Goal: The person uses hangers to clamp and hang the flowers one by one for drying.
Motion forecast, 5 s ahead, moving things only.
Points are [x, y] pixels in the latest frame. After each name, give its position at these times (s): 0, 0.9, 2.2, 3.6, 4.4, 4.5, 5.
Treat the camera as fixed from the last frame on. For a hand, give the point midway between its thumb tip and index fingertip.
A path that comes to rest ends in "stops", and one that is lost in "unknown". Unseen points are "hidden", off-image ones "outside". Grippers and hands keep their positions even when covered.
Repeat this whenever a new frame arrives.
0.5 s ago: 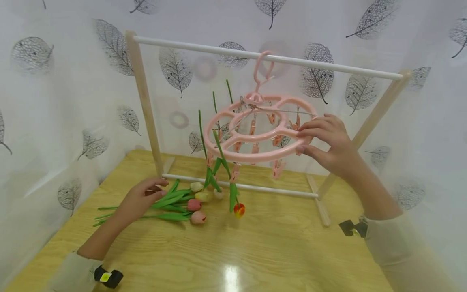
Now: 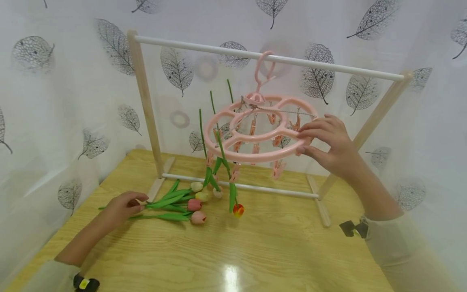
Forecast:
deep pink tulip: [174, 208] [173, 207] [197, 223] [266, 200] stops
left hand: [145, 204] [145, 209] [179, 222] [243, 201] [248, 206] [248, 206] [234, 196]
right hand: [298, 144] [298, 145] [298, 145] [295, 163] [248, 201] [248, 201] [252, 201]

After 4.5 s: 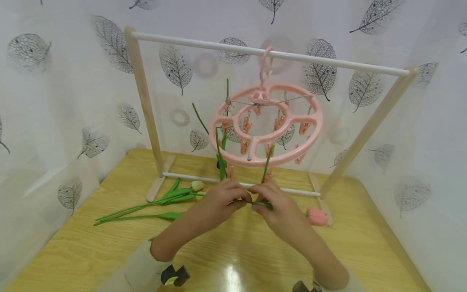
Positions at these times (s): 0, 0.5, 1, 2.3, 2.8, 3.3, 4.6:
deep pink tulip: [265, 204] [263, 202] [255, 200] [262, 210] [262, 206] [262, 213] [264, 219]
left hand: [248, 205] [235, 195] [227, 190] [252, 196] [259, 203] [265, 212] [267, 216]
right hand: [249, 200] [253, 201] [251, 202] [263, 206] [264, 200] [281, 186] [290, 181]

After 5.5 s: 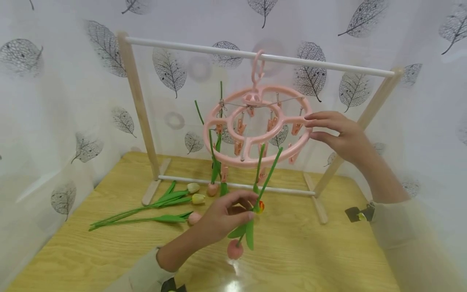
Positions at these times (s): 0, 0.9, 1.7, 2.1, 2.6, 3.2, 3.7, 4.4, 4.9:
deep pink tulip: [255, 208] [247, 203] [239, 193] [236, 190] stops
left hand: [256, 207] [251, 199] [242, 188] [238, 185] stops
right hand: [310, 132] [285, 153] [253, 156] [251, 154] [261, 148] [280, 162] [262, 161] [257, 164] [254, 166]

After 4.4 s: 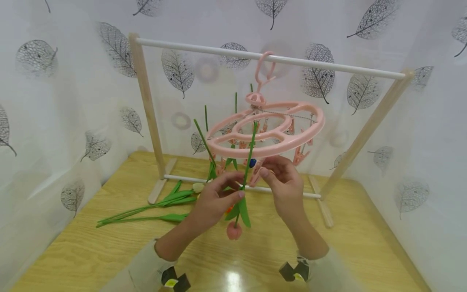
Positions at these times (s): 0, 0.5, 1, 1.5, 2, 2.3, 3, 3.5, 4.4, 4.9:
deep pink tulip: [243, 189] [243, 188] [245, 187] [249, 187] [258, 179] stops
left hand: [245, 185] [245, 185] [245, 186] [247, 186] [247, 184] [244, 185] [196, 193] [160, 196] [148, 207] [147, 206]
right hand: [264, 165] [260, 167] [259, 170] [256, 169] [262, 165] [269, 166] [310, 144] [297, 143] [295, 145] [293, 146]

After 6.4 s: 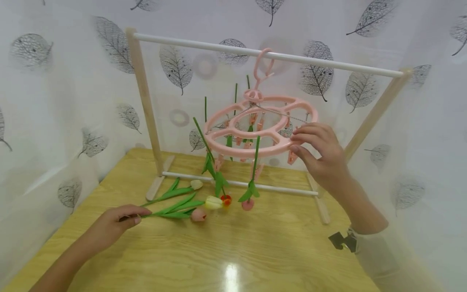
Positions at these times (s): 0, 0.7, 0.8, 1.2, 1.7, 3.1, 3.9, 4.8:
yellow tulip: [174, 208] [219, 215] [226, 215] [249, 212] [256, 205] [254, 198] [260, 205] [252, 207]
left hand: [146, 216] [195, 221] [201, 221] [225, 213] [237, 204] [215, 187] [239, 192] [253, 204]

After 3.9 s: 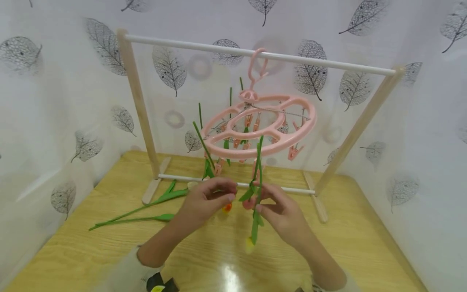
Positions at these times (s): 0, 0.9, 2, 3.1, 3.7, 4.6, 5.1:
yellow tulip: [257, 207] [249, 209] [255, 217] [250, 214] [247, 213] [237, 201] [236, 198]
left hand: [235, 193] [250, 205] [257, 217] [254, 211] [252, 208] [241, 196] [239, 193]
right hand: [253, 198] [249, 199] [273, 187] [313, 121] [301, 132] [277, 143] [262, 144]

